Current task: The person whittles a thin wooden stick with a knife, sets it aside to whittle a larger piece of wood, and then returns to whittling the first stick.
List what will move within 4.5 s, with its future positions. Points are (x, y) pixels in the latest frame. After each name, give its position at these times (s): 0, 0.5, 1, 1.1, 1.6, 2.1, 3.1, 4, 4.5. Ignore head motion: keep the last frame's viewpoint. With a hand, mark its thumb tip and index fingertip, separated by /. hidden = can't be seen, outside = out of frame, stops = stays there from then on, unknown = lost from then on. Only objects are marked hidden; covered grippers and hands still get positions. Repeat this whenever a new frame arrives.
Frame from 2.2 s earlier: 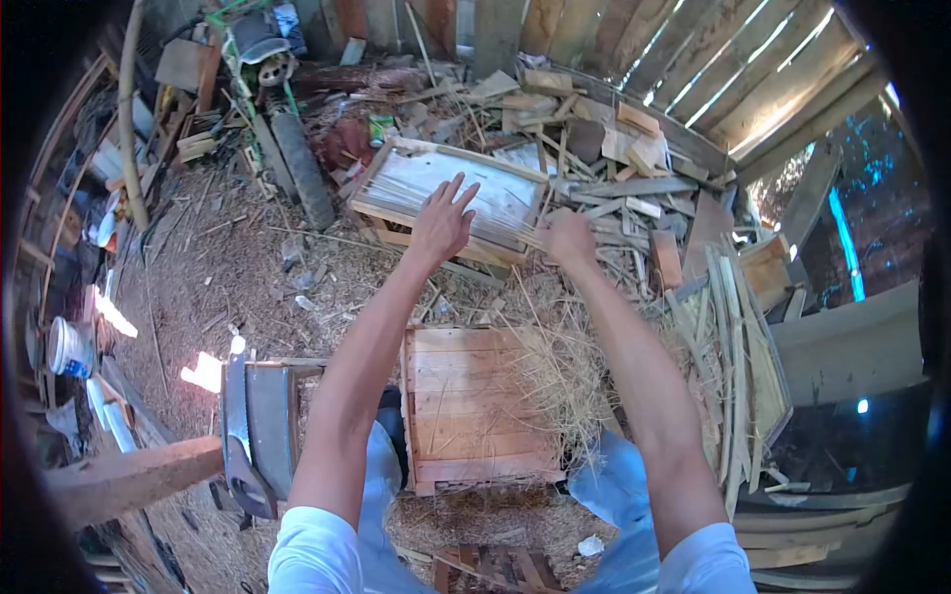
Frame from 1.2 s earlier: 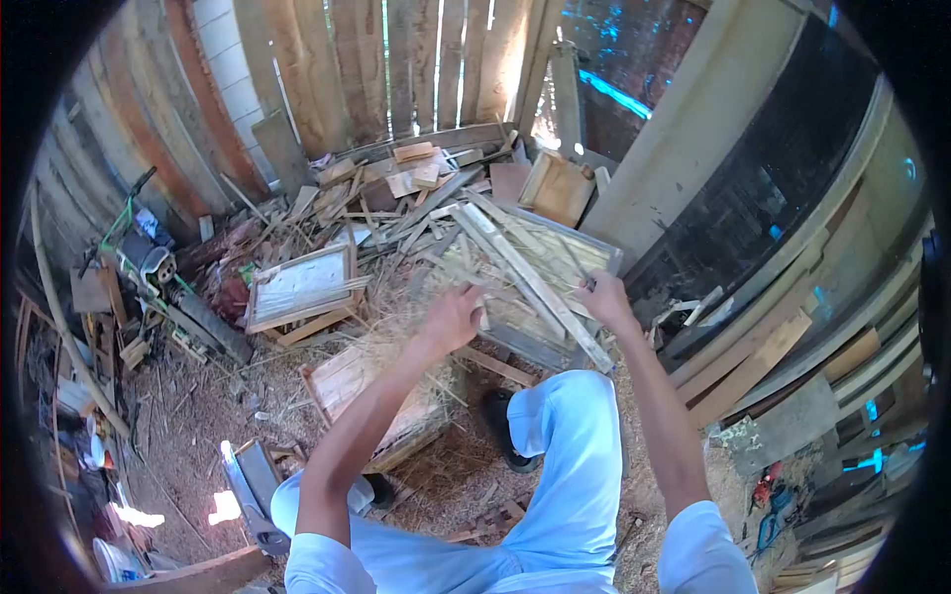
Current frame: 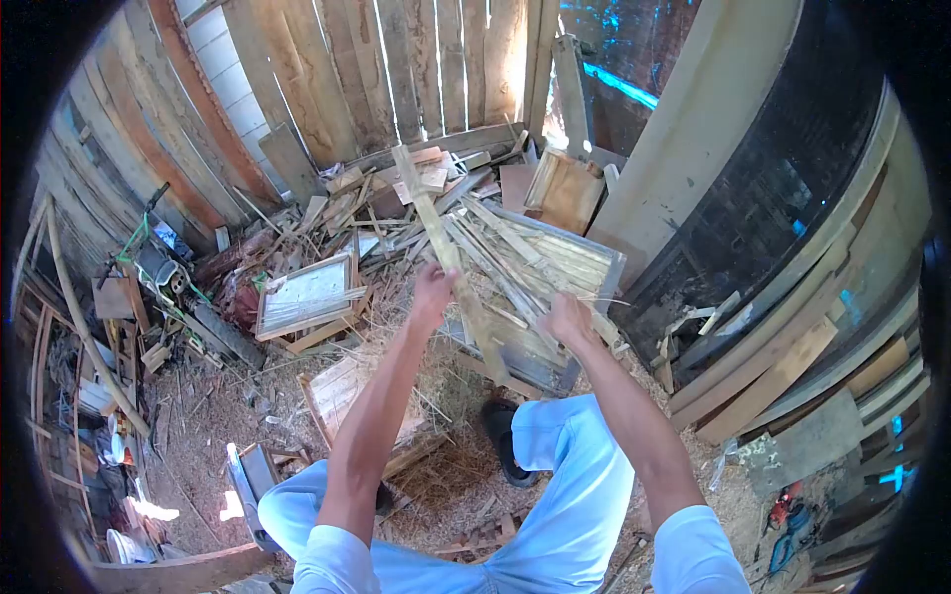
knife with dark handle: (585, 300) (598, 303) (591, 291) (589, 291) (596, 296) (598, 281) (601, 249) (582, 247) (583, 228)
long wide bamboo slat: (450, 264) (463, 289) (461, 298) (461, 298) (458, 296) (448, 296) (512, 292) stops
short flat bamboo strip: hidden hidden hidden hidden hidden hidden (559, 258) (526, 248) (538, 227)
left hand: (455, 264)/(454, 260) (466, 288)/(465, 285) (459, 282)/(454, 278) (458, 286)/(454, 281) (457, 285)/(452, 280) (449, 296)/(443, 292) (509, 284)/(504, 279) (462, 207)/(472, 213) (495, 265)/(487, 270)
right hand: (544, 312)/(551, 303) (550, 304)/(555, 299) (560, 289)/(566, 284) (560, 291)/(567, 285) (556, 307)/(560, 304) (573, 289)/(575, 288) (586, 280)/(588, 281) (575, 278)/(584, 275) (560, 256)/(562, 260)

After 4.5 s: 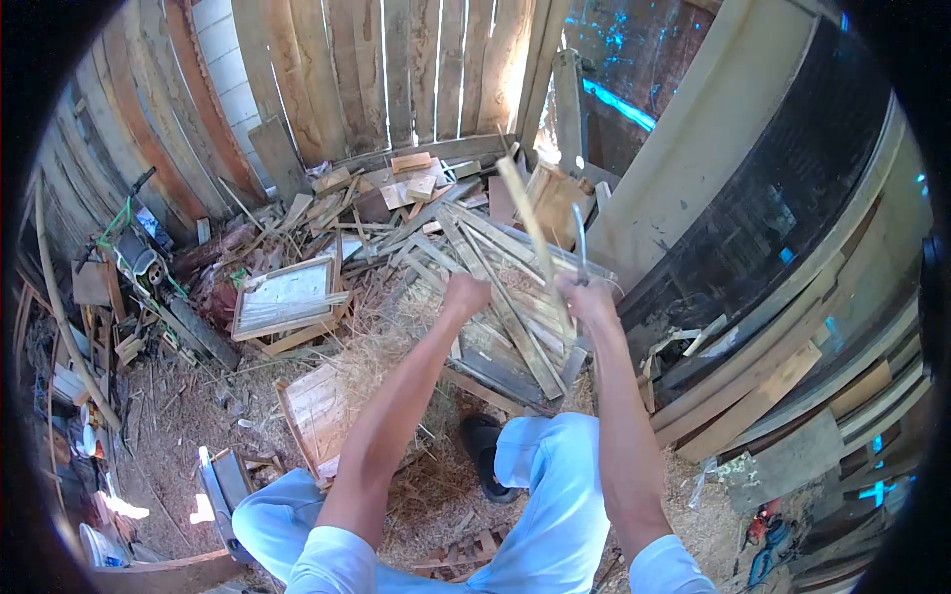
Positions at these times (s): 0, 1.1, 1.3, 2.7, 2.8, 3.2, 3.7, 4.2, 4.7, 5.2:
knife with dark handle: (581, 247) (410, 272) (330, 311) (267, 385) (257, 399) (265, 399) (280, 404) (275, 408) (287, 410) (291, 407)
short flat bamboo strip: (535, 242) (266, 345) (252, 389) (272, 437) (272, 432) (276, 429) (285, 424) (285, 424) (285, 428) (302, 428)
left hand: (486, 278)/(477, 283) (238, 302)/(241, 295) (226, 351)/(222, 337) (260, 422)/(254, 413) (264, 420)/(258, 412) (274, 419)/(267, 408) (287, 428)/(280, 411) (289, 427)/(280, 413) (193, 367)/(200, 342) (290, 362)/(294, 345)
right hand: (556, 273)/(557, 278) (419, 301)/(431, 289) (341, 339)/(353, 329) (276, 414)/(285, 408) (267, 420)/(277, 417) (281, 423)/(286, 418) (292, 432)/(299, 428) (292, 433)/(298, 427) (302, 433)/(309, 425) (318, 442)/(328, 441)

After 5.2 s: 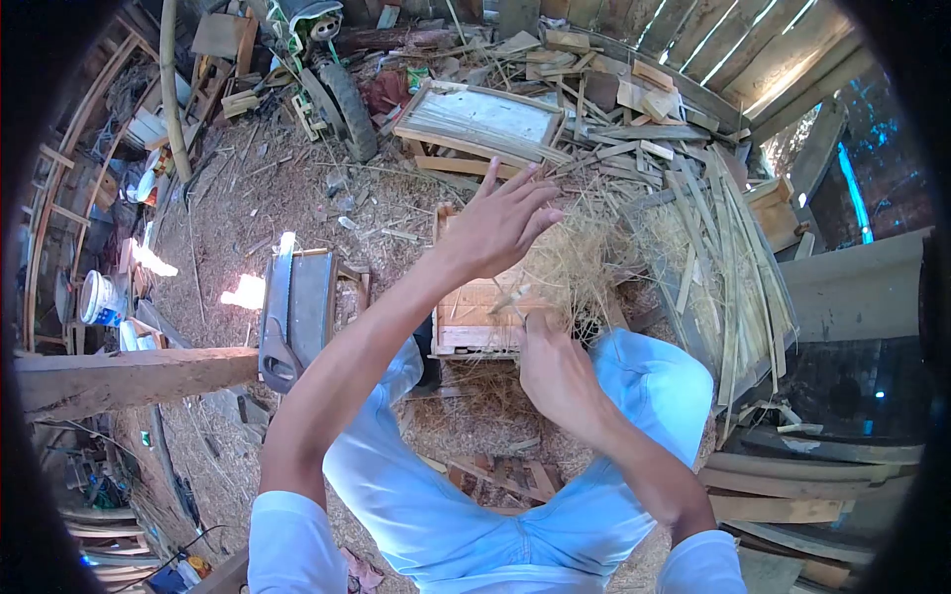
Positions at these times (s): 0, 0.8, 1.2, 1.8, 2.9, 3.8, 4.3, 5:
knife with dark handle: (523, 269) (517, 262) (512, 287) hidden (499, 279) (512, 240) (495, 241) (510, 248)
short flat bamboo strip: (510, 298) (502, 280) (497, 298) (498, 301) (499, 248) (516, 235) (502, 233) (518, 238)
long pale bamboo slat: hidden hidden hidden hidden (752, 304) (745, 291) (794, 216) (599, 233)
left hand: (552, 211)/(550, 189) (519, 217)/(511, 204) (507, 247)/(498, 240) (512, 270)/(505, 259) (499, 280)/(496, 281) (497, 253)/(496, 244) (484, 249)/(479, 236) (490, 263)/(475, 256)
right hand: (528, 331)/(538, 334) (523, 274)/(540, 278) (514, 297)/(528, 302) (510, 318)/(519, 315) (496, 306)/(505, 267) (729, 294)/(739, 285) (785, 223)/(787, 220) (576, 299)/(590, 274)

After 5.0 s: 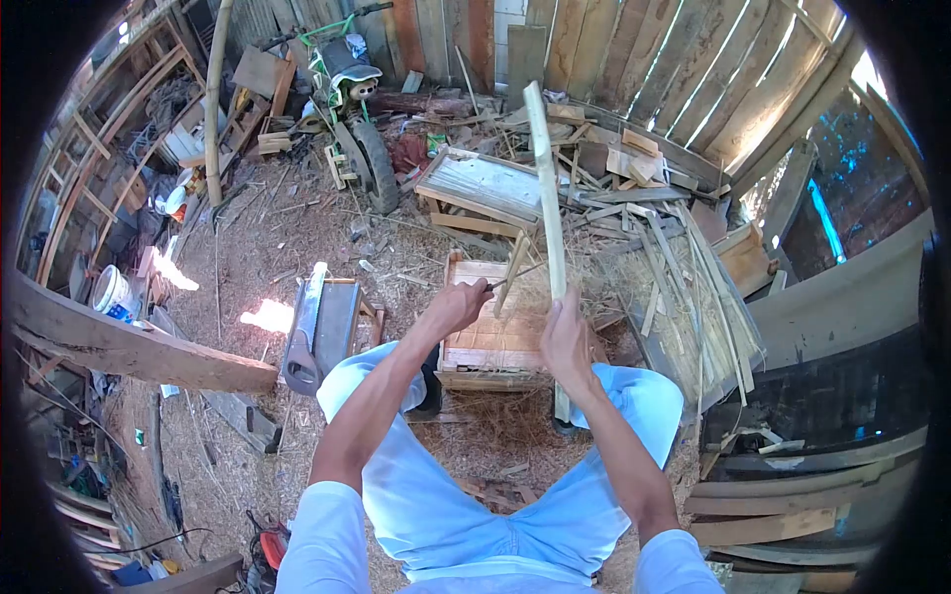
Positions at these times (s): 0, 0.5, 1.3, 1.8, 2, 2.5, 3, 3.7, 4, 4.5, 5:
knife with dark handle: (505, 281) (503, 286) (505, 289) (500, 297) (502, 296) (495, 310) (489, 290) (494, 276) (482, 275) (563, 181) (575, 207)
short flat bamboo strip: (511, 273) (509, 275) (518, 271) (516, 272) (516, 272) (522, 274) (515, 239) hidden hidden hidden hidden
long pale bamboo slat: (554, 249) (531, 305) (530, 297) (524, 313) (538, 316) (520, 325) (563, 281) (682, 288) (689, 291) hidden hidden
left hand: (489, 291)/(478, 286) (490, 294)/(479, 291) (494, 296)/(481, 295) (491, 304)/(480, 300) (490, 307)/(479, 306) (488, 316)/(478, 314) (478, 300)/(478, 284) (485, 282)/(479, 278) (479, 279)/(474, 279) (564, 183)/(559, 190) (573, 210)/(567, 212)
right hand: (550, 310)/(561, 293) (545, 332)/(546, 318) (534, 323)/(536, 310) (529, 327)/(532, 326) (531, 328)/(535, 323) (527, 341)/(533, 331) (555, 310)/(561, 304) (673, 307)/(683, 295) (683, 315)/(699, 305) (590, 199)/(586, 199) (563, 251)/(563, 254)

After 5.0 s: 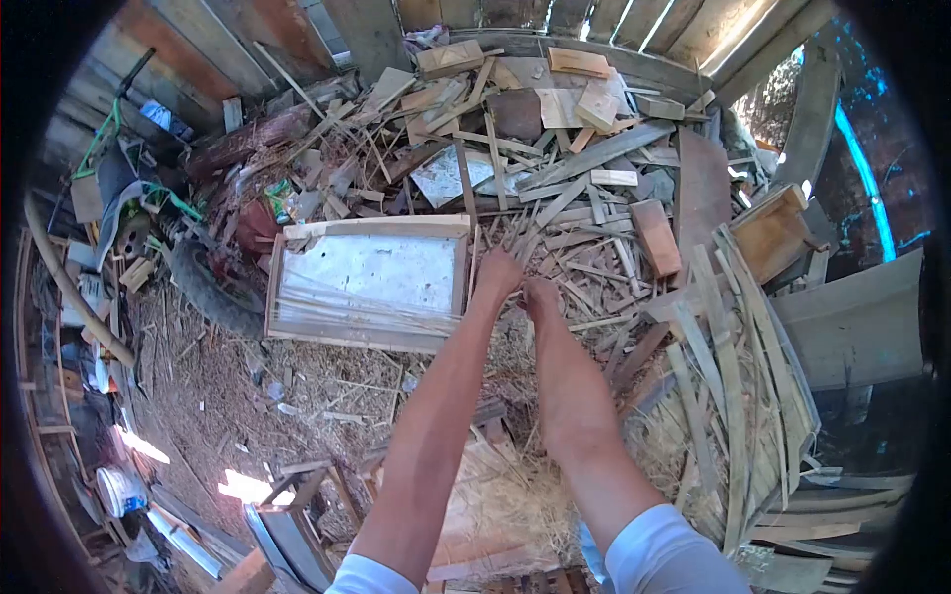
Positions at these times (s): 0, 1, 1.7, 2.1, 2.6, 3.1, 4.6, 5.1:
knife with dark handle: (519, 247) (522, 231) (332, 210) (295, 253) (253, 297) (287, 291) outside (447, 580)
short flat bamboo strip: hidden hidden (440, 243) (412, 288) (407, 309) (411, 306) outside (449, 589)
left hand: (516, 258)/(508, 256) (520, 252)/(516, 260) (347, 231)/(338, 233) (313, 266)/(313, 275) (274, 313)/(278, 319) (307, 311)/(308, 309) outside outside
right hand: (517, 281)/(518, 283) (529, 252)/(540, 253) (410, 246)/(432, 227) (387, 281)/(391, 272) (382, 301)/(387, 300) (394, 299)/(390, 297) outside (443, 568)/(457, 560)

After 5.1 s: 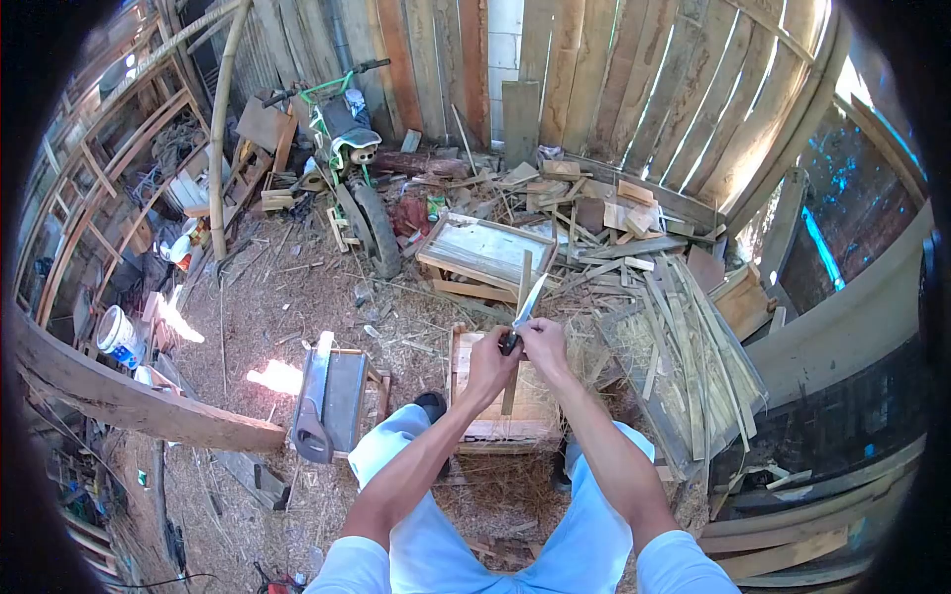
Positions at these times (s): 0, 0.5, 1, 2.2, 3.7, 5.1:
knife with dark handle: (525, 312) (552, 333) (517, 305) (538, 308) (670, 322) (495, 412)
short flat bamboo strip: (517, 333) (498, 311) (488, 312) (477, 314) (641, 323) (470, 353)
narrow split bamboo piece: hidden hidden (500, 311) (519, 304) (650, 326) hidden
left hand: (520, 341)/(512, 332) (500, 323)/(497, 318) (493, 318)/(490, 311) (480, 320)/(484, 316) (639, 329)/(631, 329) (453, 316)/(449, 309)
right hand: (518, 323)/(524, 328) (553, 297)/(549, 305) (499, 332)/(509, 320) (535, 316)/(526, 324) (650, 323)/(651, 326) (512, 423)/(508, 411)

